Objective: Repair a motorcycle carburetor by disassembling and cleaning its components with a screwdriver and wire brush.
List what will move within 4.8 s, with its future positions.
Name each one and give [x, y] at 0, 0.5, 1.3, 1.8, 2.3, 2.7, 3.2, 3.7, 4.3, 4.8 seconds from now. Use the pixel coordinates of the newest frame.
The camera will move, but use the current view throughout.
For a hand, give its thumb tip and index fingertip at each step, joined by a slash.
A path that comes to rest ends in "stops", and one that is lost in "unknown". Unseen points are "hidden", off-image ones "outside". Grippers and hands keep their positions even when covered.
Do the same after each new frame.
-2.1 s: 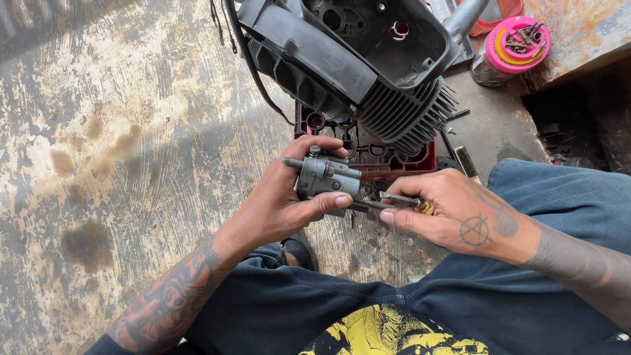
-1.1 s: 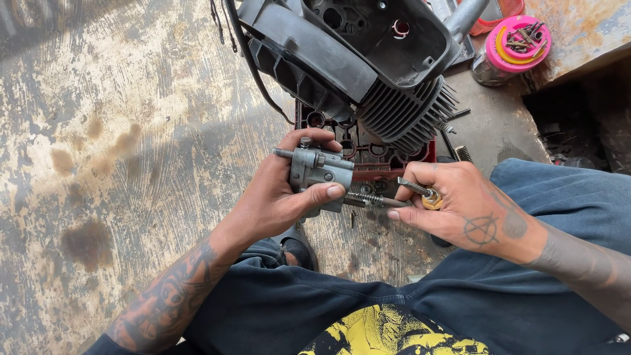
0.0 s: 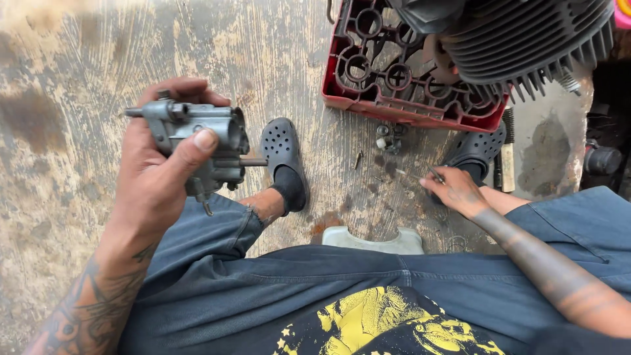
gray metal carburetor body: [197, 146] [179, 164] [194, 198] [322, 259] [336, 241] [378, 168] [449, 233] [502, 186] [472, 171] [455, 154]
black and yellow screwdriver: [440, 180] [383, 142] [384, 164] [510, 239] outside [576, 275] [590, 300] [605, 280] [557, 244] [541, 209]
long screw with spring: [412, 177] [369, 135] [364, 147] stops
short metal rod screw: [253, 162] [234, 190] [250, 225] [384, 307] [428, 325] [464, 271] [516, 335] [560, 301] [527, 269] [502, 249]
left hand: [212, 133]/[205, 86] [190, 163]/[189, 110] [191, 193]/[205, 138] [342, 264]/[351, 176] unknown
right hand: [421, 181]/[431, 189] [372, 142]/[380, 139] [356, 154]/[368, 159] [519, 273]/[491, 230] outside/[560, 274] [602, 308]/[511, 229] [619, 330]/[528, 251] [629, 313]/[534, 238] [567, 271]/[508, 205] [532, 216]/[521, 184]

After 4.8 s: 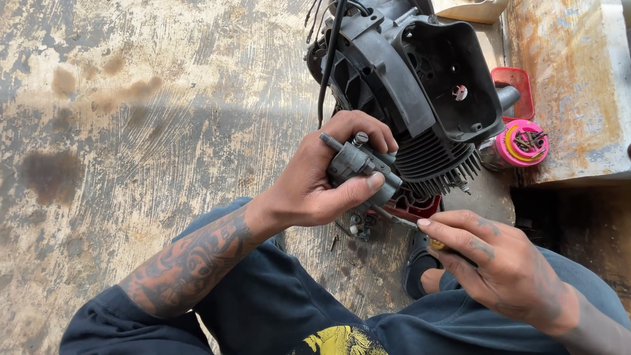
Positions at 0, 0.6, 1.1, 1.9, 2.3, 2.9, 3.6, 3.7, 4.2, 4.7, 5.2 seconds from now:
gray metal carburetor body: [363, 173] [386, 199] [394, 202] [392, 197] [389, 195] [377, 180] [335, 172] [322, 166] [226, 193] [198, 201] [193, 197]
black and yellow screwdriver: [439, 244] [467, 244] [462, 243] [461, 245] [467, 248] [458, 240] [394, 263] [348, 263] [328, 225] hidden hidden
short metal rod screw: [383, 212] [404, 236] [405, 237] [406, 235] [409, 232] [405, 217] [404, 258] [393, 268] [374, 265] hidden hidden
left hand: [379, 174]/[381, 153] [403, 209]/[401, 184] [409, 204]/[408, 182] [407, 197]/[409, 175] [406, 193]/[408, 172] [394, 175]/[396, 154] [316, 129]/[343, 135] [304, 127]/[326, 132] [205, 170]/[242, 161] [186, 165]/[227, 169] [175, 157]/[216, 162]
right hand: [438, 253]/[423, 224] [427, 249]/[418, 245] [399, 252]/[427, 243] [399, 245]/[430, 237] [402, 244]/[413, 240] [402, 227]/[399, 227] [411, 266]/[412, 265] [400, 276]/[406, 274] [380, 278]/[388, 277] [326, 222]/[332, 223] [336, 222]/[342, 224]

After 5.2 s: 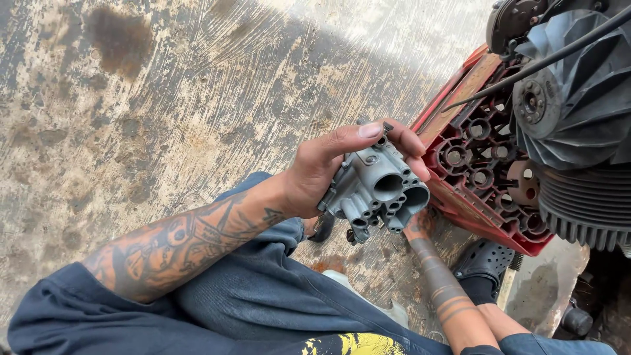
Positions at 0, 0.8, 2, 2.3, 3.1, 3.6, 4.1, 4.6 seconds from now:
gray metal carburetor body: [375, 187] [358, 152] [434, 190] [400, 177] [397, 183] [457, 206] [378, 178] [356, 183]
black and yellow screwdriver: hidden [448, 226] [447, 260] [450, 293] stops
wooden wire brush: [533, 278] [533, 278] [533, 278] [533, 278] [519, 280] [566, 287] [611, 343] [375, 254]
left hand: [375, 128]/[419, 150] [325, 98]/[376, 117] [449, 181]/[435, 161] [416, 141]/[415, 150] [406, 155]/[411, 157] [478, 166]/[467, 161] [377, 148]/[393, 126] [330, 135]/[364, 145]
right hand: [400, 207]/[404, 211] [419, 243]/[427, 229] [400, 262]/[401, 251] [446, 251]/[450, 263] [500, 290]/[510, 293] [540, 291]/[532, 289] [568, 328]/[587, 346] [368, 269]/[375, 261]

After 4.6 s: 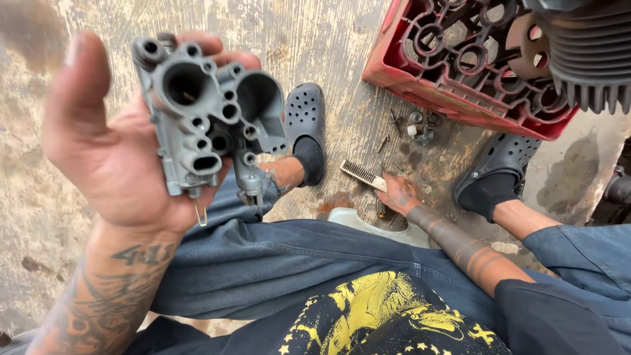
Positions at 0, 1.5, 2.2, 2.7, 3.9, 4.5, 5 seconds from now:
gray metal carburetor body: [207, 116] outside outside outside outside outside outside
wooden wire brush: [371, 179] hidden hidden hidden outside outside outside
left hand: [78, 49]/[203, 50] outside outside outside outside outside outside

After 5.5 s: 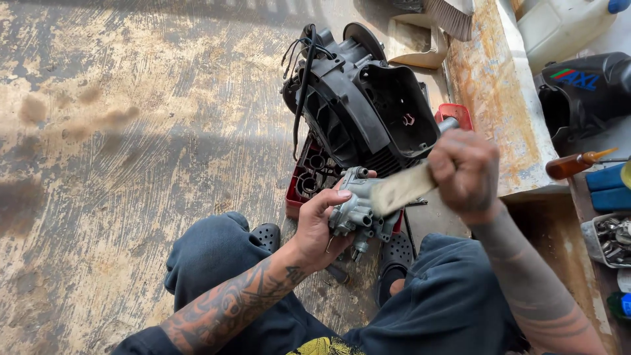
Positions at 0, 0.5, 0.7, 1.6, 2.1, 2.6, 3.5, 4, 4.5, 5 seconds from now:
gray metal carburetor body: [361, 207] [360, 204] [361, 202] [356, 192] [333, 195] [357, 191] [376, 191] [376, 190] [375, 193] [351, 208]
wooden wire brush: [419, 181] [410, 192] [403, 212] [413, 140] [358, 181] [397, 206] [413, 196] [412, 176] [411, 167] [380, 172]
left hand: [349, 191]/[368, 169] [348, 194]/[375, 174] [350, 193]/[378, 176] [341, 187]/[364, 168] [322, 191]/[335, 182] unknown
right hand: [428, 149]/[442, 171] [418, 166]/[428, 179] [413, 179]/[423, 187] [424, 145]/[414, 161] [335, 225]/[334, 172] [372, 184]/[388, 188] [381, 200]/[375, 188] [381, 202]/[378, 194] [371, 200]/[369, 186] [341, 232]/[351, 185]

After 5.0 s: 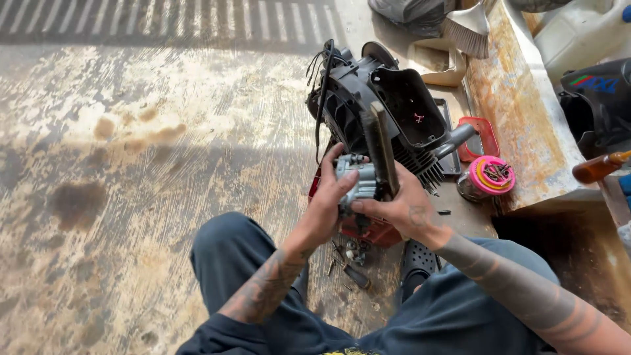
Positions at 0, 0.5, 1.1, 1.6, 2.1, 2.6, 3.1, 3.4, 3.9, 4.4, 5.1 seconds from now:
gray metal carburetor body: [357, 184] [350, 187] [357, 197] [358, 218] [360, 206] [361, 210] [365, 209] [369, 212] [368, 214] [367, 212] [383, 228]
wooden wire brush: [383, 153] [384, 173] [386, 213] [416, 201] [399, 213] [424, 194] [393, 219] [399, 218] [428, 198] [397, 217] [435, 231]
left hand: [357, 174]/[342, 147] [338, 177]/[348, 140] [345, 194]/[355, 173] [341, 212]/[357, 194] [337, 206]/[364, 185] [335, 205]/[370, 181] [339, 212]/[372, 187] [342, 216]/[372, 193] [342, 218]/[365, 193] [352, 214]/[369, 187] [377, 225]/[395, 211]
right hand: [348, 204]/[358, 168] [395, 189]/[386, 179] [381, 221]/[380, 191] [402, 215]/[401, 190] [393, 223]/[389, 200] [409, 209]/[411, 185] [384, 226]/[381, 206] [392, 225]/[390, 202] [410, 209]/[412, 189] [399, 204]/[397, 198] [417, 225]/[434, 224]

